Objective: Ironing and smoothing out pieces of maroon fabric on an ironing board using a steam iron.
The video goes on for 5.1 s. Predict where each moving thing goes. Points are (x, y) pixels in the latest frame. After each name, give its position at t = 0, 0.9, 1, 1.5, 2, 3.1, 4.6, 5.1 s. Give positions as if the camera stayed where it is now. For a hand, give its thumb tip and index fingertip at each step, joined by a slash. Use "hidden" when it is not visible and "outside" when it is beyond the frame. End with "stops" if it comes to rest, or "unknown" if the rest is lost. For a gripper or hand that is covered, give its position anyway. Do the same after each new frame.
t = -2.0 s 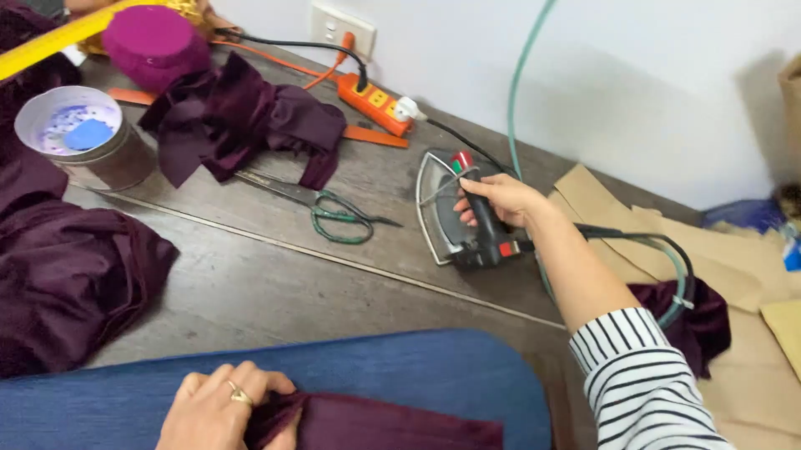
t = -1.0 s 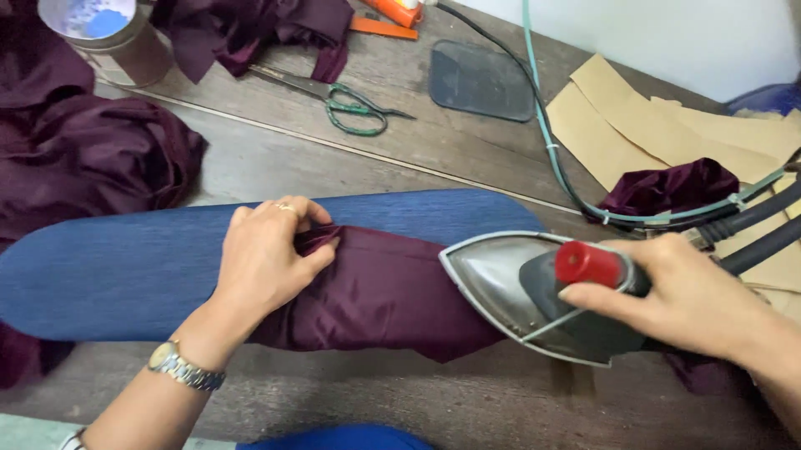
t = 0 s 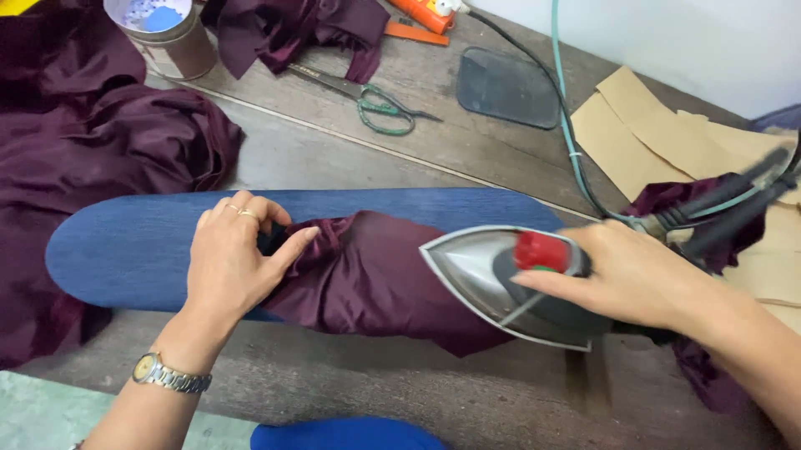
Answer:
steam iron with red button: (523, 285) (543, 125) (525, 112) (511, 108) stops
maroon velvet sleeve piece: (376, 278) (409, 254) (400, 247) (412, 262) (408, 285) (405, 288) (396, 281) (414, 257)
flat brown wooden stick: (593, 378) (593, 378) (593, 378) (593, 378) (603, 330) (621, 328) (662, 395) (662, 395)
left hand: (312, 232)/(279, 233) (319, 238)/(293, 231) (321, 242)/(294, 235) (318, 237)/(294, 230) (312, 229)/(286, 230) (308, 230)/(281, 232) (208, 201)/(211, 223) (129, 156)/(96, 188)
right hand: (514, 281)/(543, 289) (539, 81)/(558, 100) (519, 69)/(535, 89) (585, 119)/(595, 114) (575, 300)/(594, 290) (600, 305)/(633, 293) (578, 287)/(578, 282) (684, 242)/(679, 252)

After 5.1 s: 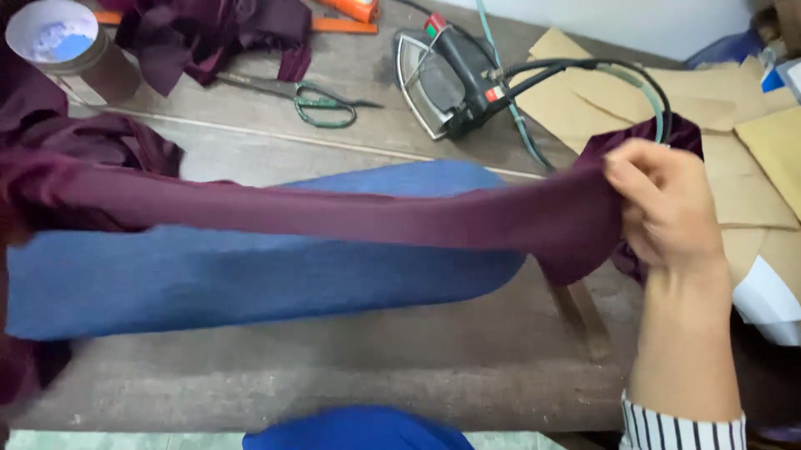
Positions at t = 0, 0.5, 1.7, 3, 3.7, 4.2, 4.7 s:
maroon velvet sleeve piece: (325, 215) (296, 220) (335, 242) (338, 236) (307, 224) (302, 216) (306, 231)
right hand: (604, 168)/(602, 179) (529, 248)/(531, 251) (473, 148)/(455, 146) (504, 169)/(489, 169) (491, 158)/(479, 159) (468, 62)/(460, 67) (393, 239)/(379, 216)

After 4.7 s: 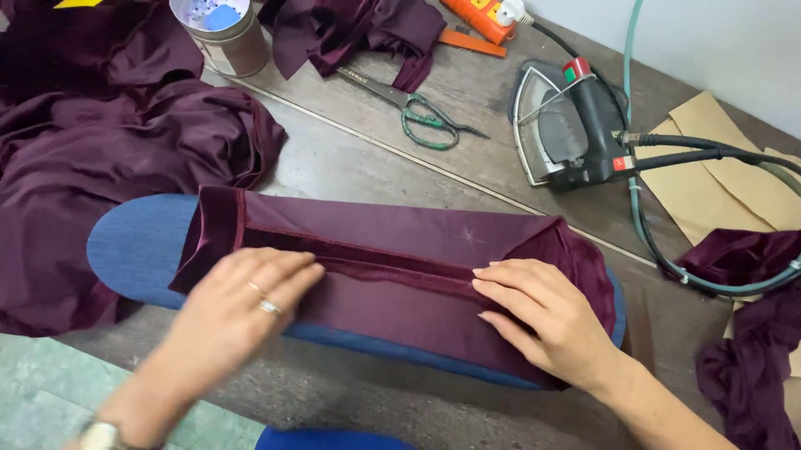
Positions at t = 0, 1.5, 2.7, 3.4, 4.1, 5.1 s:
maroon velvet sleeve piece: (394, 278) (387, 274) (366, 270) (413, 270) (451, 303) (446, 304)
left hand: (298, 297)/(322, 268) (339, 213)/(331, 201) (219, 227)/(169, 215) (262, 234)/(220, 222) (314, 265)/(300, 232) (421, 344)/(436, 327)
right hand: (481, 313)/(474, 286) (411, 274)/(398, 247) (518, 238)/(520, 205) (636, 269)/(646, 276) (516, 303)/(519, 250) (493, 271)/(487, 247)

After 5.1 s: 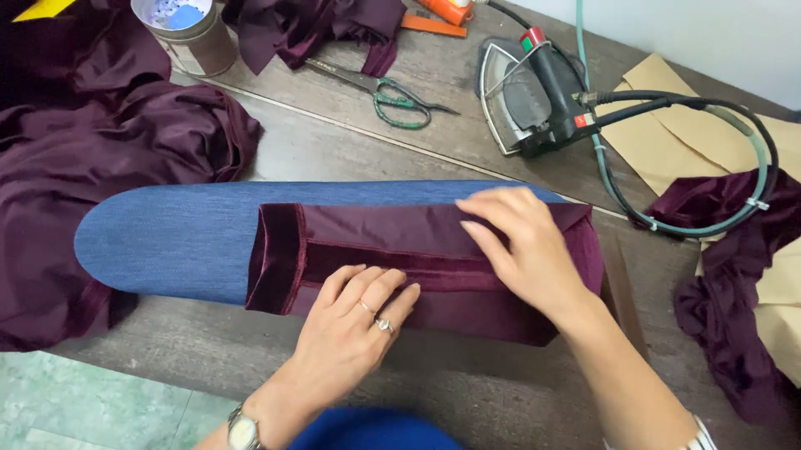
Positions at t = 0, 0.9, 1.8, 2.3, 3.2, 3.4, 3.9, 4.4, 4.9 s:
steam iron with red button: (532, 98) (532, 98) (532, 98) (532, 98) (627, 90) (709, 163) (596, 339) (577, 339) (603, 358)
maroon velvet sleeve piece: (425, 266) (425, 261) (438, 257) (411, 261) (410, 254) (415, 260) (405, 270) (386, 267) (323, 266)
left hand: (405, 307)/(418, 288) (387, 278)/(399, 244) (452, 333)/(461, 262) (466, 332)/(490, 267) (473, 327)/(501, 271) (391, 281)/(391, 246) (290, 258)/(251, 251) (267, 252)/(245, 243) (214, 257)/(187, 252)
right hand: (466, 230)/(458, 209) (464, 204)/(453, 178) (521, 310)/(514, 258) (586, 119)/(598, 86) (625, 22)/(636, 70) (724, 76)/(775, 178) (596, 320)/(632, 354) (570, 312)/(626, 352) (600, 329)/(654, 383)

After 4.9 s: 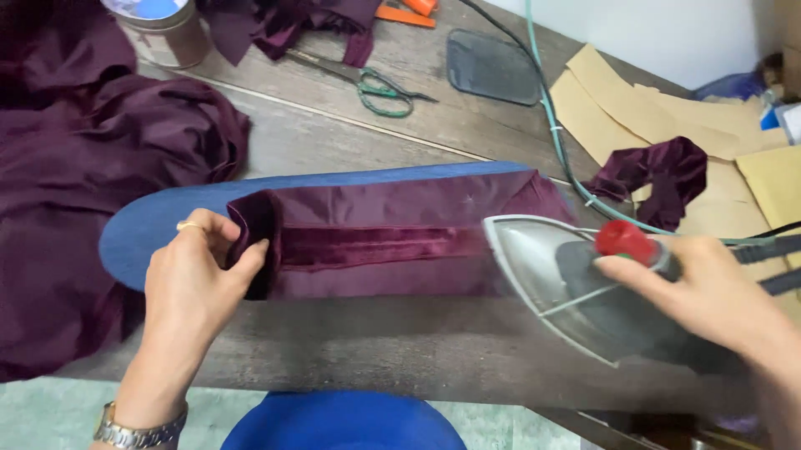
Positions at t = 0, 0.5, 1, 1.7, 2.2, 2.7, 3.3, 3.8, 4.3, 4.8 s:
steam iron with red button: (601, 288) (445, 277) (528, 285) (330, 276) (526, 288) (632, 139) (494, 80) (501, 79) stops
maroon velvet sleeve piece: (400, 238) (334, 234) (283, 242) (283, 242) (343, 258) (412, 239) (396, 241) (416, 235) (413, 246) (389, 262)
flat brown wooden stick: (610, 243) (610, 243) (610, 243) (610, 243) (610, 243) (610, 243) (583, 246) (571, 247) (536, 207) (463, 234)
left hand: (263, 247)/(233, 246) (245, 247)/(217, 244) (180, 261)/(165, 253) (172, 246)/(195, 229) (232, 242)/(208, 237) (242, 229)/(208, 236) (210, 244)/(190, 256) (223, 223)/(198, 230) (214, 215)/(209, 225) (232, 239)/(209, 246)
right hand: (604, 264)/(643, 296) (434, 284)/(486, 276) (532, 264)/(545, 271) (314, 293)/(372, 258) (528, 275)/(540, 273) (625, 79)/(628, 94) (489, 47)/(503, 63) (559, 259)/(587, 230) (537, 245)/(557, 188) (451, 258)/(451, 200)

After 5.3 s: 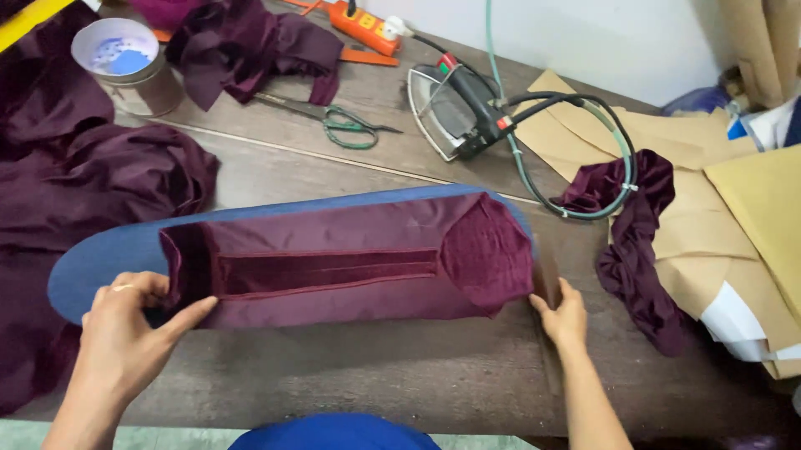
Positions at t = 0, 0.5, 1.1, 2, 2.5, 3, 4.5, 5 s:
steam iron with red button: (456, 110) (456, 110) (456, 110) (456, 110) (456, 110) (456, 110) (513, 262) (511, 256)
maroon velvet sleeve piece: (350, 265) (393, 269) (426, 211) (393, 282) (418, 291) (440, 273) (415, 302) (412, 303)
flat brown wooden stick: (551, 312) (551, 243) stops
left hand: (210, 304)/(177, 296) (346, 266)/(361, 247) (307, 270)/(315, 256) (413, 235)/(407, 229) (427, 236)/(416, 232) (433, 234)/(412, 230) (408, 261)/(395, 251) (404, 280)/(385, 281)
right hand: (533, 296)/(563, 278) (406, 281)/(404, 189) (559, 138)/(571, 108) (436, 254)/(426, 228) (483, 264)/(478, 248) (512, 131)/(512, 127) (511, 248)/(520, 247) (508, 242)/(516, 240)

